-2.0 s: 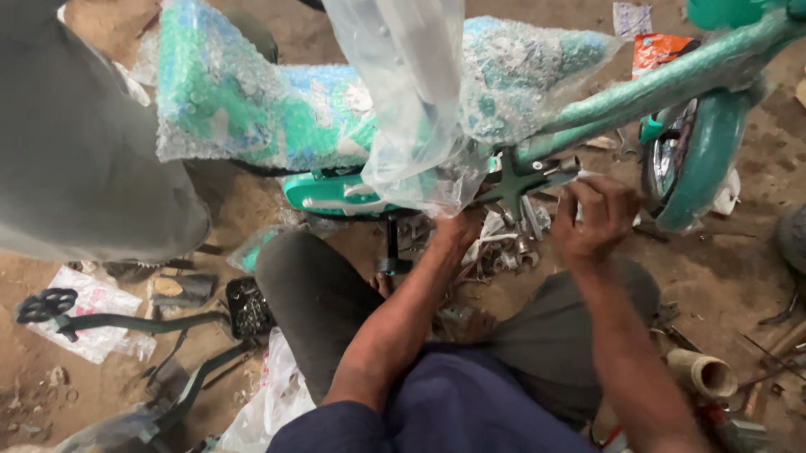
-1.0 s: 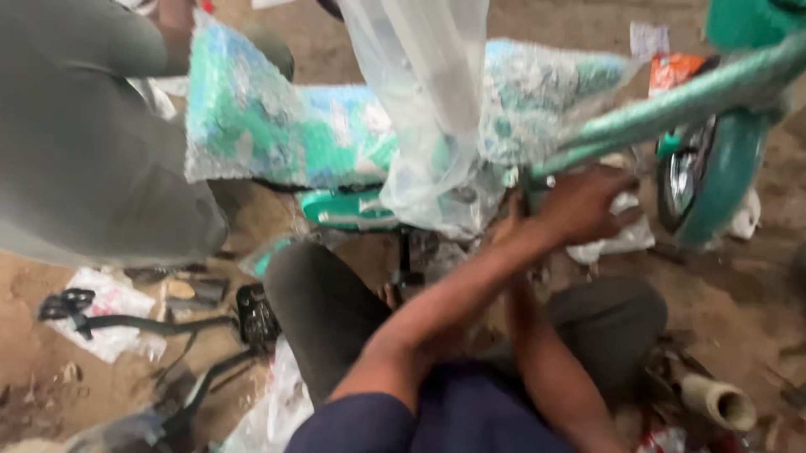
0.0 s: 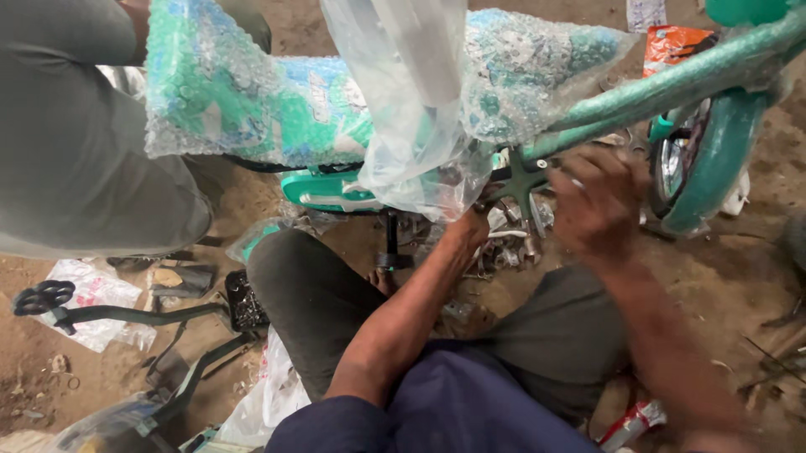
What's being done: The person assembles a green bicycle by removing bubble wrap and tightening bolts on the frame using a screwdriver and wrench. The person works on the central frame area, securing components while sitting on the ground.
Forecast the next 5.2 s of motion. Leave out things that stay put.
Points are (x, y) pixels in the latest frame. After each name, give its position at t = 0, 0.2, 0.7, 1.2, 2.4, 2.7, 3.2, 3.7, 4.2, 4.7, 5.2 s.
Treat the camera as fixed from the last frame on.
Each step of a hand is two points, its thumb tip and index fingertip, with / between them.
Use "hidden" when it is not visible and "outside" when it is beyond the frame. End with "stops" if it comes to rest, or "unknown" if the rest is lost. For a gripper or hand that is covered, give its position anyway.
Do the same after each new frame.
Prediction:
dark green cross-shaped socket wrench: (520, 182) (523, 184) (515, 186) (515, 193) (517, 189) (514, 187) (512, 193) (508, 194) (507, 194) (517, 195) (516, 191)
left hand: (470, 179)/(477, 175) (464, 174)/(473, 172) (454, 182)/(458, 175) (476, 192)/(466, 173) (480, 196)/(479, 194) (475, 193)/(477, 187) (464, 194)/(473, 184) (616, 200)/(602, 193) (453, 185)/(464, 184) (461, 177)/(474, 182) (452, 184)/(460, 185)
right hand: (565, 186)/(560, 177) (549, 174)/(548, 162) (531, 186)/(526, 180) (529, 187)/(527, 176) (528, 181)/(523, 155) (528, 172)/(527, 153) (524, 173)/(525, 150) (502, 192)/(493, 191) (484, 184)/(478, 177) (556, 207)/(559, 196) (551, 185)/(559, 180)

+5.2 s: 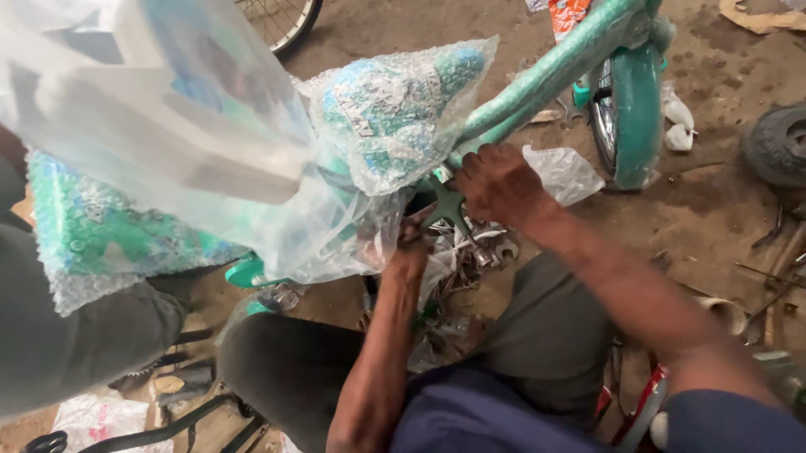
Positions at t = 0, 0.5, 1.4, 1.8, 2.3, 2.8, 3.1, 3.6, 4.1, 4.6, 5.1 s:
dark green cross-shaped socket wrench: (447, 204) (447, 200) (443, 210) (442, 214) (443, 211) (439, 220) (444, 216) (452, 211) (459, 206) (463, 192) (458, 207)
left hand: (391, 214)/(398, 212) (423, 211)/(427, 215) (507, 197)/(489, 202) (423, 225)/(418, 222) (418, 221)/(419, 220) (399, 220)/(406, 220) (506, 213)/(493, 209) (532, 186)/(522, 193) (445, 229)/(443, 217) (424, 212)/(435, 211) (414, 211)/(425, 211)
right hand: (471, 191)/(475, 185) (466, 193)/(469, 193) (435, 216)/(438, 205) (447, 211)/(434, 189) (445, 196)/(427, 177) (441, 195)/(446, 190) (515, 203)/(500, 203) (454, 218)/(440, 220) (437, 223)/(429, 222) (447, 213)/(438, 212) (438, 218)/(424, 216)

